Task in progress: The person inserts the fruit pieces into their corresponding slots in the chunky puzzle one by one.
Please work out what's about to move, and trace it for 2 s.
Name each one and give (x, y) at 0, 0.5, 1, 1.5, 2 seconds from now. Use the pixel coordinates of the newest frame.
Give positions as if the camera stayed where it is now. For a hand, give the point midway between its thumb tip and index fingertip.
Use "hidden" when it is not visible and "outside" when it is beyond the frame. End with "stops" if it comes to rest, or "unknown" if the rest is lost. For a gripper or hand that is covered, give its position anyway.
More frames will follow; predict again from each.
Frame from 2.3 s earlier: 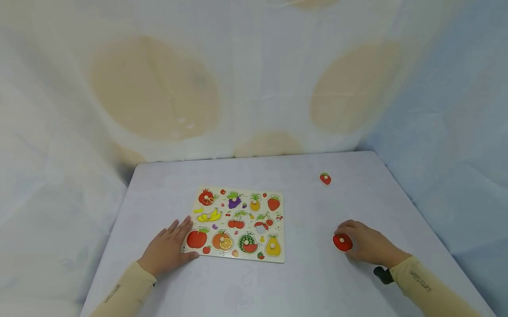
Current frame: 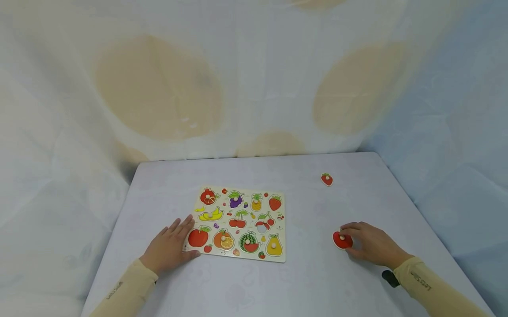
red apple puzzle piece: (343, 240) (343, 239) (342, 238) (336, 234) (291, 221)
right hand: (345, 244) (345, 244) (344, 242) (337, 237) (292, 225)

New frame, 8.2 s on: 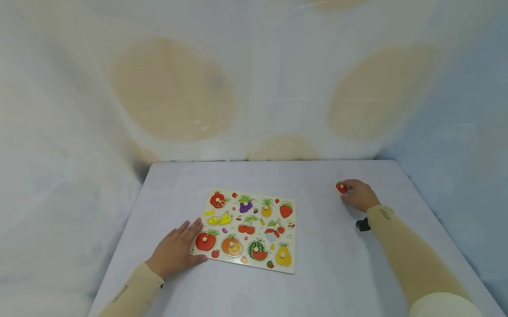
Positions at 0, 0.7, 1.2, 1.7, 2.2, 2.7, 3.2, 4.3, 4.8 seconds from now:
strawberry puzzle piece: (341, 188) (342, 188) (343, 190) (346, 193) (337, 200) (315, 205) (296, 207) (286, 211) (285, 210)
right hand: (343, 190) (343, 190) (345, 192) (346, 197) (336, 202) (314, 208) (293, 210) (285, 213) (285, 213)

